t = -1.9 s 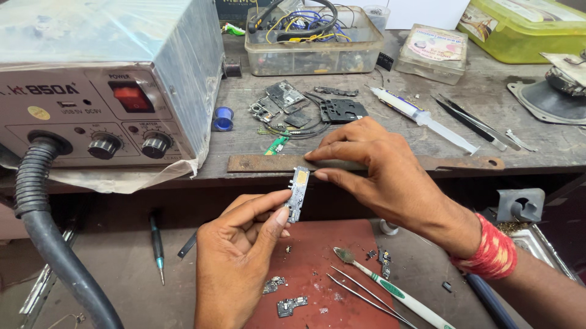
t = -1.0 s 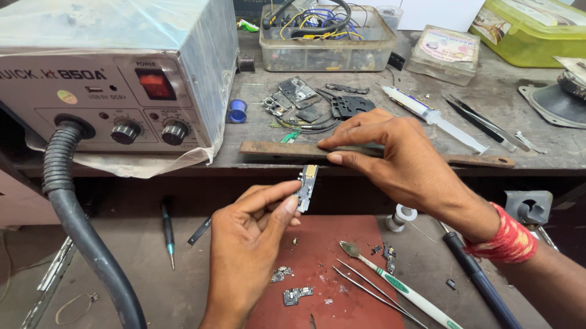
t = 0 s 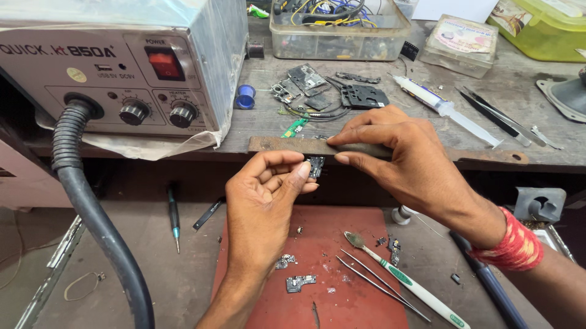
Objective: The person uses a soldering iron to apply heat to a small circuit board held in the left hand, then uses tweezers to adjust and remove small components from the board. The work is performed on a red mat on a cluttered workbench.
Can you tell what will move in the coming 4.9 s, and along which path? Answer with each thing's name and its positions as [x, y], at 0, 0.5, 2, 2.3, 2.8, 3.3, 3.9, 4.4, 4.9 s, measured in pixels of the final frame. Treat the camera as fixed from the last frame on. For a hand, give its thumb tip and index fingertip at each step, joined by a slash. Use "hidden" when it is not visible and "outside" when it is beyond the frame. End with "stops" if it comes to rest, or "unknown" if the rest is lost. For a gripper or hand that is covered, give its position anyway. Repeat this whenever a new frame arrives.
long metal tweezers: [382, 284] [382, 284] [364, 280] [377, 283] [384, 286] [359, 264] [330, 261] [335, 269] [334, 268]
left hand: [305, 167]/[304, 157] [291, 181]/[296, 185] [230, 251]/[236, 234] [244, 250]/[239, 240] [237, 244]/[244, 239] [254, 250]/[253, 238] [302, 284]/[294, 251] [293, 281]/[293, 260] [289, 280]/[285, 266]
right hand: [341, 164]/[333, 142] [360, 192]/[360, 150] [357, 281]/[355, 254] [375, 293]/[380, 271] [384, 291]/[388, 272] [368, 279]/[361, 258] [345, 276]/[328, 255] [330, 278]/[333, 251] [311, 279]/[306, 266]

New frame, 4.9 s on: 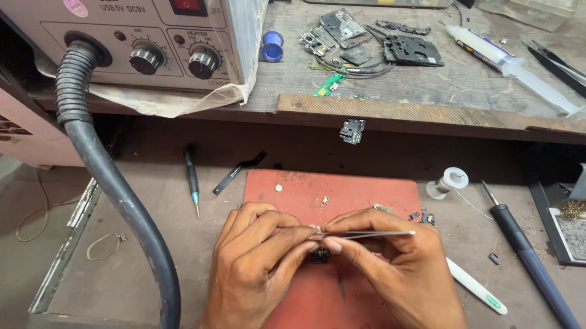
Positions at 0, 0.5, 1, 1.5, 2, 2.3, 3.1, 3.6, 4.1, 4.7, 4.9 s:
long metal tweezers: [364, 234] [361, 223] [355, 219] [353, 216] [332, 210] [330, 208] [331, 209] [337, 208] [329, 211] stops
left hand: [312, 244]/[309, 228] [299, 242]/[302, 232] [287, 239]/[295, 226] [261, 224]/[261, 206] [260, 235]/[260, 196] [254, 237]/[255, 194] [253, 249]/[259, 198] [251, 250]/[256, 199] stops
right hand: [336, 245]/[330, 231] [339, 232]/[335, 219] [337, 230]/[335, 219] [336, 227]/[333, 214] [321, 220]/[316, 204] [319, 218]/[315, 204] [321, 219]/[318, 207] [327, 217]/[324, 206] [321, 218]/[318, 206] stops

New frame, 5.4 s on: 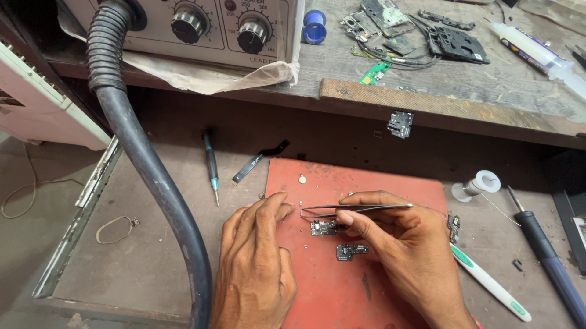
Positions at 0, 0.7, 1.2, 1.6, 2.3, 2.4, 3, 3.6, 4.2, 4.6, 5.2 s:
long metal tweezers: [357, 208] [356, 207] [378, 200] [388, 203] [393, 207] [392, 206] [390, 209] [392, 210] [397, 214] stops
tiny metal connector: [301, 212] [301, 211] [310, 209] [340, 207] [369, 204] [371, 204] [378, 207] [379, 210] hidden hidden hidden
left hand: [267, 245]/[277, 193] [269, 245]/[279, 194] [290, 237]/[284, 191] [335, 230]/[327, 198] [368, 217]/[363, 199] [370, 217]/[365, 199] [370, 216]/[370, 199] [376, 223]/[374, 212] [384, 228]/[384, 218] [380, 227]/[381, 214] [375, 223]/[381, 215]
right hand: [348, 215]/[343, 204] [347, 210]/[343, 203] [381, 205]/[370, 202] [413, 199]/[396, 212] [415, 206]/[400, 213] [414, 207]/[397, 214] [411, 207]/[392, 214] [414, 207]/[397, 215] [415, 210]/[401, 216] stops

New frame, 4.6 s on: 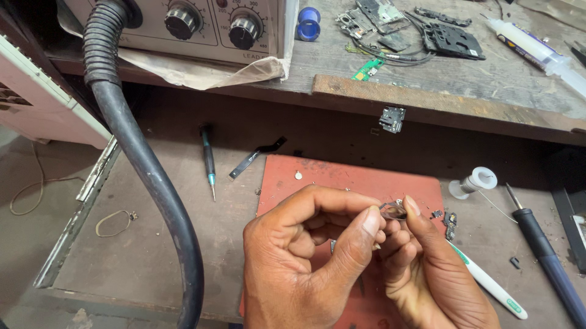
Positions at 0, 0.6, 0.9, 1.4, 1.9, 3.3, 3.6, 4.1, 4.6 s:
long metal tweezers: [395, 211] [395, 212] [396, 213] [402, 212] [471, 233] [444, 275] [453, 275] [484, 274] [514, 269]
tiny metal connector: hidden hidden hidden hidden hidden [364, 215] [368, 218] [378, 215] [398, 209]
left hand: [370, 221]/[373, 209] [366, 218]/[373, 210] [365, 217]/[374, 211] [359, 216]/[369, 205] [351, 211]/[362, 199] [353, 212]/[367, 223] [357, 215]/[370, 224] [366, 214]/[380, 221] [384, 211]/[403, 210]
right hand: [415, 207]/[397, 212] [415, 206]/[398, 213] [416, 207]/[395, 213] [426, 209]/[406, 213] [485, 233]/[473, 223] [444, 282]/[461, 259] [452, 275]/[471, 254] [471, 267]/[482, 246] [503, 256]/[505, 249]

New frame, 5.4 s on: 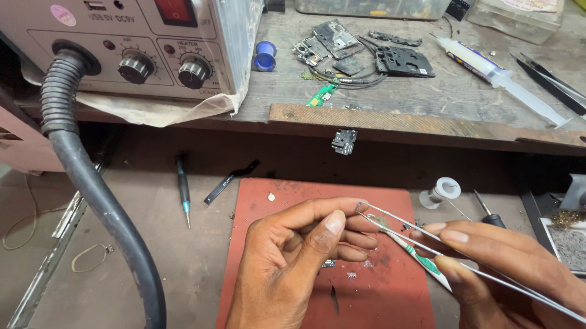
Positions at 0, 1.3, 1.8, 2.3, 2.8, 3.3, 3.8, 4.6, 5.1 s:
long metal tweezers: [467, 261] [457, 179] [451, 180] [450, 182] [451, 177] stops
tiny metal connector: [360, 207] [357, 156] [355, 162] [356, 167] [356, 165] [357, 164] hidden hidden [356, 164]
left hand: [336, 219]/[361, 206] [325, 197]/[319, 154] [327, 192]/[321, 154] [331, 196]/[326, 155] [330, 203]/[325, 155] [329, 202]/[322, 140] [330, 200]/[350, 149] [329, 206]/[349, 151] [320, 207]/[321, 144]
right hand: [447, 253]/[456, 231] [440, 174]/[443, 163] [440, 177]/[442, 164] [443, 180]/[447, 165] [445, 172]/[446, 160] [444, 173]/[444, 160] [440, 175]/[441, 161] [454, 177]/[454, 164] [449, 176]/[451, 164]

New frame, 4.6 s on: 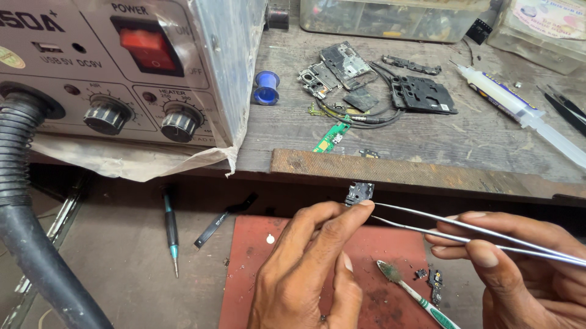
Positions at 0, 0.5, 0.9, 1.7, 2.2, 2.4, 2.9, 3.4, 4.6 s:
long metal tweezers: [482, 237] [483, 238] [481, 241] [481, 241] [482, 245] [484, 257] [494, 279] [493, 257] [478, 239]
left hand: [338, 265]/[363, 203] [328, 269]/[331, 194] [337, 276]/[331, 194] [334, 283]/[332, 194] [354, 267]/[340, 203] [377, 283]/[362, 222] [380, 282]/[385, 258] [358, 259]/[351, 226] [341, 256]/[357, 211]
right hand: [482, 236]/[482, 219] [477, 235]/[479, 220] [469, 238]/[470, 222] [466, 237]/[467, 222] [472, 244]/[472, 229] [484, 257]/[474, 244] [451, 277]/[458, 254] [449, 249]/[459, 235] [433, 224]/[439, 217]

